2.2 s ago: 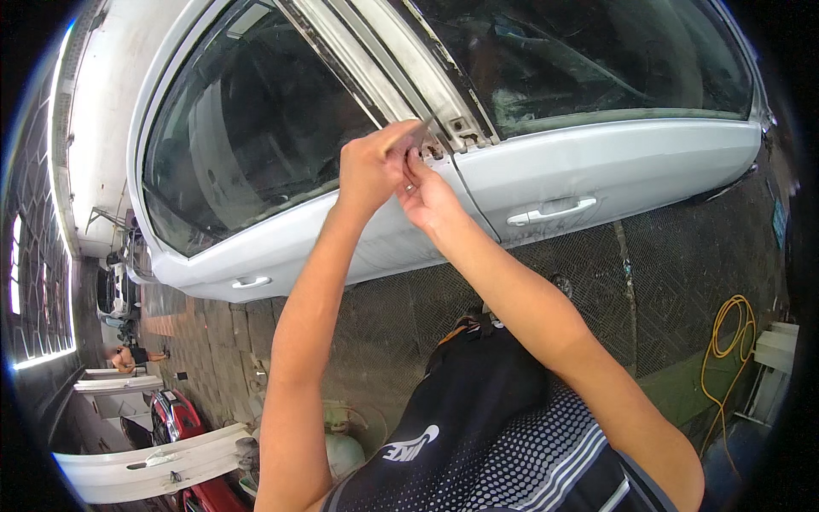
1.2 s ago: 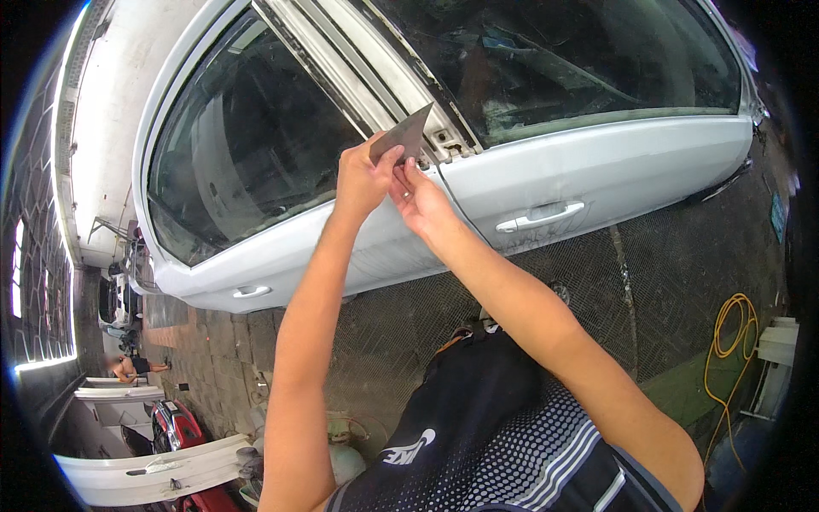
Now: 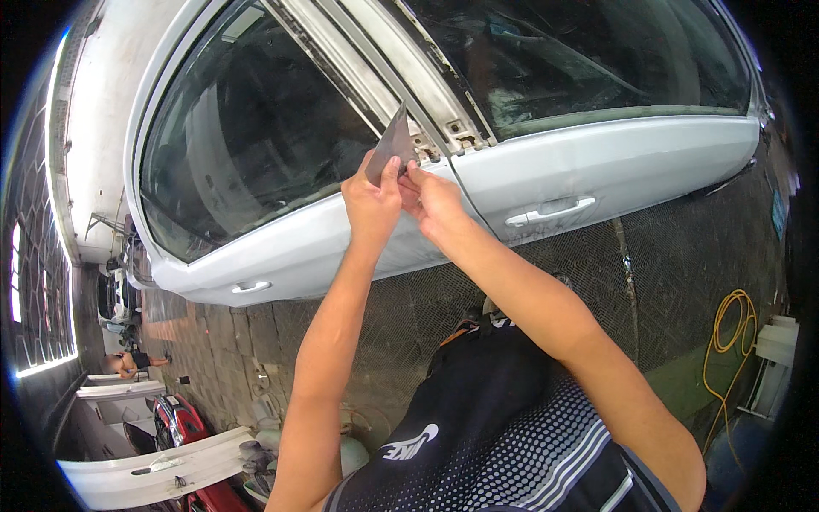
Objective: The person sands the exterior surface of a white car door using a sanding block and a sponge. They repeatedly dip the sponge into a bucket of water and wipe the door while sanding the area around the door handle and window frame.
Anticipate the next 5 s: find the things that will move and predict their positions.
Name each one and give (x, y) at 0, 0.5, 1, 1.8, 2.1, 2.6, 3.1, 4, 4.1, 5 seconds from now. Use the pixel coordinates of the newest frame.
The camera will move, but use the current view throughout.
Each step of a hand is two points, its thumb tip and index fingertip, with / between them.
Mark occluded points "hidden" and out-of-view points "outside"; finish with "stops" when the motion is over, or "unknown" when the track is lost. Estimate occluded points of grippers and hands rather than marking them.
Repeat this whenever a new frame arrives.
gray sandpaper sheet: (392, 146) (381, 148) (392, 147) (371, 148) (374, 140) (416, 118) (400, 117) (470, 104) (468, 113) (415, 123)
left hand: (391, 161)/(388, 154) (387, 164)/(384, 159) (391, 160)/(390, 154) (383, 160)/(382, 154) (383, 148)/(383, 141) (406, 139)/(409, 127) (406, 130)/(404, 126) (463, 123)/(455, 124) (469, 132)/(464, 126) (424, 137)/(422, 131)
right hand: (410, 161)/(403, 171) (405, 164)/(399, 172) (406, 159)/(399, 168) (402, 161)/(397, 170) (404, 159)/(397, 170) (413, 150)/(400, 159) (420, 148)/(406, 154) (449, 142)/(439, 142) (448, 140)/(439, 140) (441, 147)/(433, 152)

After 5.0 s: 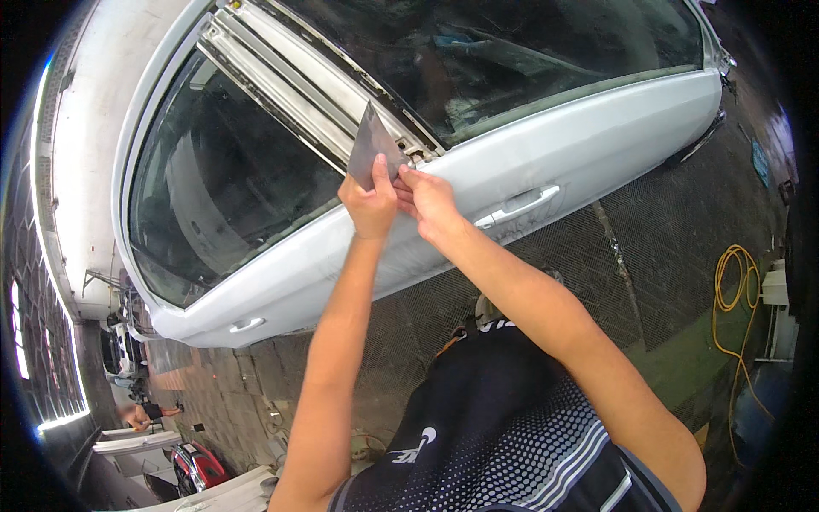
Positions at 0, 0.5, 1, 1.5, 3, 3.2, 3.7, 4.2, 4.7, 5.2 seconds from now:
gray sandpaper sheet: (372, 145) (383, 142) (392, 172) (397, 163) (385, 162) (379, 158) (380, 165) (393, 167) stops
left hand: (380, 157)/(378, 151) (387, 152)/(388, 153) (384, 186)/(386, 165) (386, 172)/(393, 157) (375, 172)/(382, 158) (372, 169)/(374, 156) (372, 177)/(372, 158) (382, 178)/(382, 161) (408, 155)/(421, 148) (417, 149)/(417, 146)
right hand: (401, 164)/(395, 170) (403, 159)/(394, 166) (401, 201)/(406, 172) (376, 195)/(399, 159) (365, 202)/(383, 165) (365, 202)/(384, 161) (368, 212)/(387, 168) (369, 216)/(390, 168) (371, 197)/(384, 165) (363, 191)/(383, 161)

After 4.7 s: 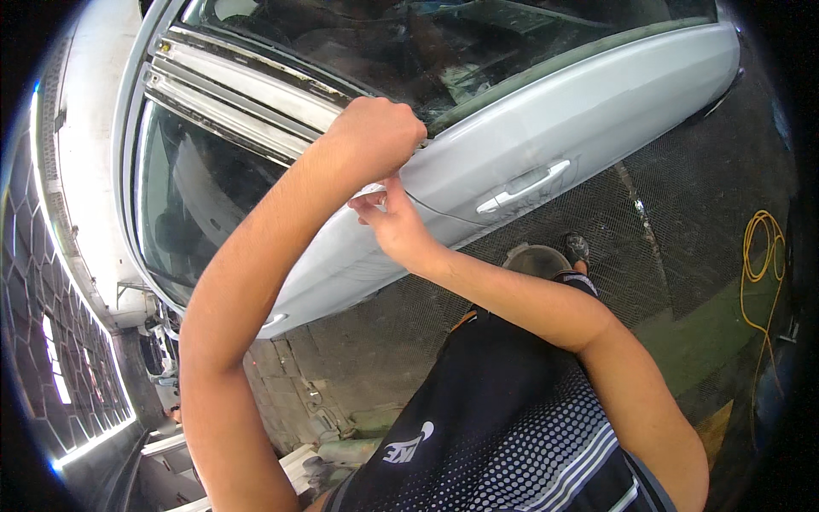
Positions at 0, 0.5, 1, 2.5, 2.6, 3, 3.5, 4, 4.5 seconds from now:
gray sandpaper sheet: (369, 165) (366, 165) (363, 164) (349, 185) (347, 188) (346, 186) (352, 188) (356, 188) (314, 213)
left hand: (382, 153)/(397, 141) (392, 144)/(394, 138) (359, 178)/(357, 159) (349, 178)/(344, 162) (349, 178)/(344, 163) (351, 175)/(349, 161) (356, 174)/(353, 163) (361, 175)/(358, 165) (319, 206)/(315, 187)
right hand: (351, 204)/(363, 165) (341, 200)/(362, 159) (349, 217)/(374, 161) (355, 219)/(382, 162) (355, 215)/(382, 162) (379, 155)/(372, 163) (386, 152)/(376, 160) (390, 152)/(379, 159) (373, 202)/(369, 197)

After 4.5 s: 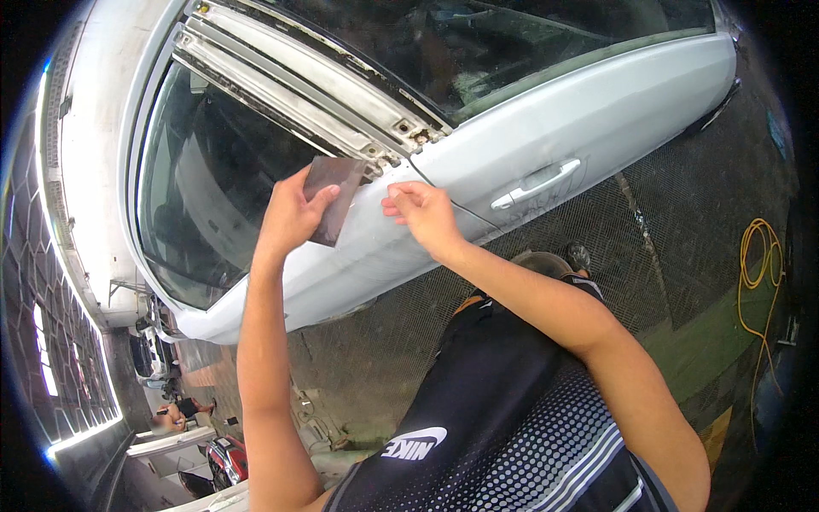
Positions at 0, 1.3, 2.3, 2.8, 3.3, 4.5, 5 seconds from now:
gray sandpaper sheet: (333, 196) (436, 222) (446, 176) (451, 173) (449, 181) (426, 206) (428, 208)
left hand: (340, 188)/(335, 170) (415, 207)/(412, 196) (417, 172)/(415, 162) (420, 170)/(417, 159) (420, 176)/(417, 162) (404, 188)/(408, 182) (403, 190)/(404, 184)
right hand: (392, 191)/(387, 188) (428, 185)/(428, 187) (431, 155)/(410, 149) (432, 151)/(409, 145) (432, 160)/(410, 153) (434, 187)/(420, 168) (432, 189)/(419, 168)

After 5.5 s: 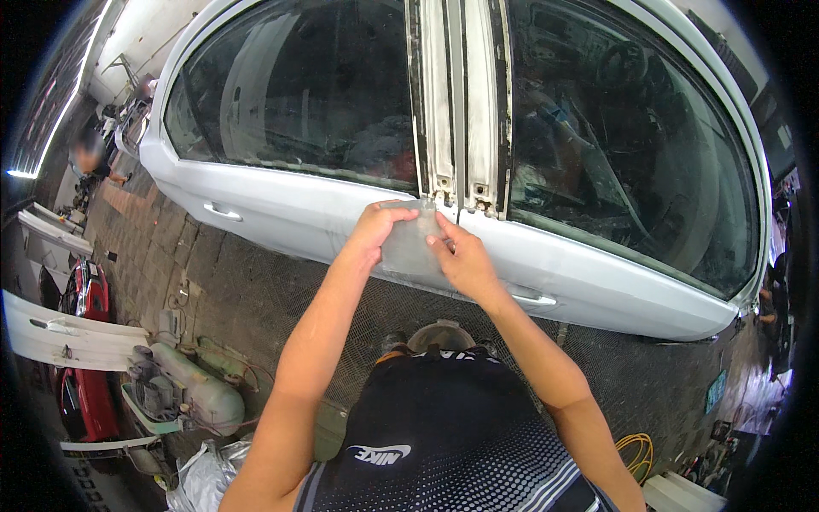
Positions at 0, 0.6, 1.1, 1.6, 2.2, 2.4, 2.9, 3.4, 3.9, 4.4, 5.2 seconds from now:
gray sandpaper sheet: (409, 239) (458, 280) (450, 194) (470, 192) (470, 194) (470, 194) (471, 213) (470, 237) (461, 334) (580, 359) hidden
left hand: (413, 213)/(416, 211) (464, 278)/(463, 260) (439, 203)/(446, 191) (459, 195)/(460, 191) (458, 194)/(469, 190) (458, 190)/(467, 188) (472, 199)/(482, 191) (493, 239)/(491, 222) (472, 333)/(464, 317) (418, 315)/(408, 256) outside
right hand: (430, 242)/(437, 215) (481, 238)/(476, 243) (456, 232)/(475, 211) (432, 213)/(475, 195) (425, 208)/(469, 197) (422, 205)/(463, 194) (419, 211)/(450, 189) (506, 255)/(498, 239) (487, 290)/(480, 295) (595, 333)/(589, 343) (601, 391)/(595, 391)

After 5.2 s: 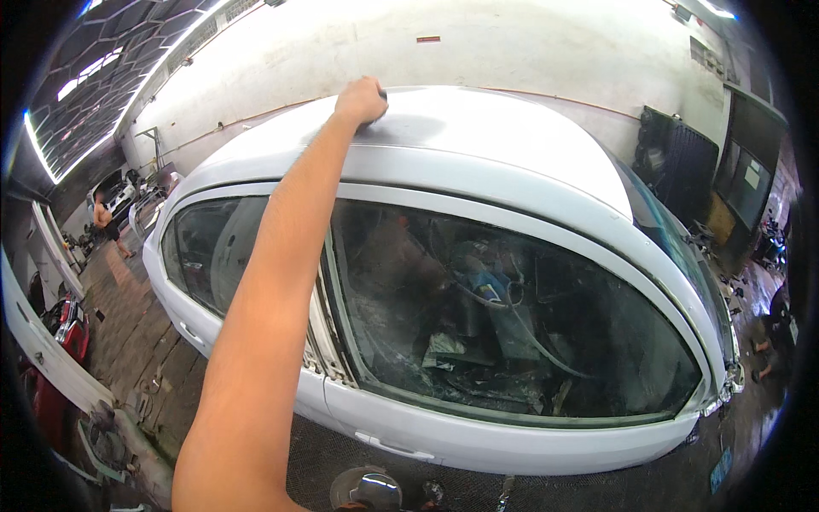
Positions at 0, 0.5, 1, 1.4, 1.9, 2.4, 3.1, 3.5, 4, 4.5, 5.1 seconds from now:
gray sandpaper sheet: hidden hidden hidden hidden outside (353, 400) (323, 332) (281, 374) (326, 453) (384, 465) (356, 475)
dark sponge cloth: (377, 102) (241, 123) (350, 511) (382, 494) (359, 507) (327, 350) (367, 280) (251, 324) outside (381, 486) (335, 509)
left hand: (403, 97)/(381, 87) (212, 100)/(241, 84) (328, 495)/(341, 493) (381, 496)/(374, 494) (351, 495)/(357, 494) (326, 362)/(320, 350) (360, 291)/(347, 278) (255, 332)/(243, 324) (308, 511)/(305, 507) (383, 490)/(374, 485) (327, 499)/(331, 494)
right hand: outside outside (536, 498)/(541, 504) (532, 492)/(537, 496) (459, 494)/(467, 494) (333, 375)/(325, 361) (310, 332)/(309, 316) (280, 379)/(266, 366) (320, 448)/(320, 443) (373, 450)/(374, 454) (352, 464)/(353, 461)

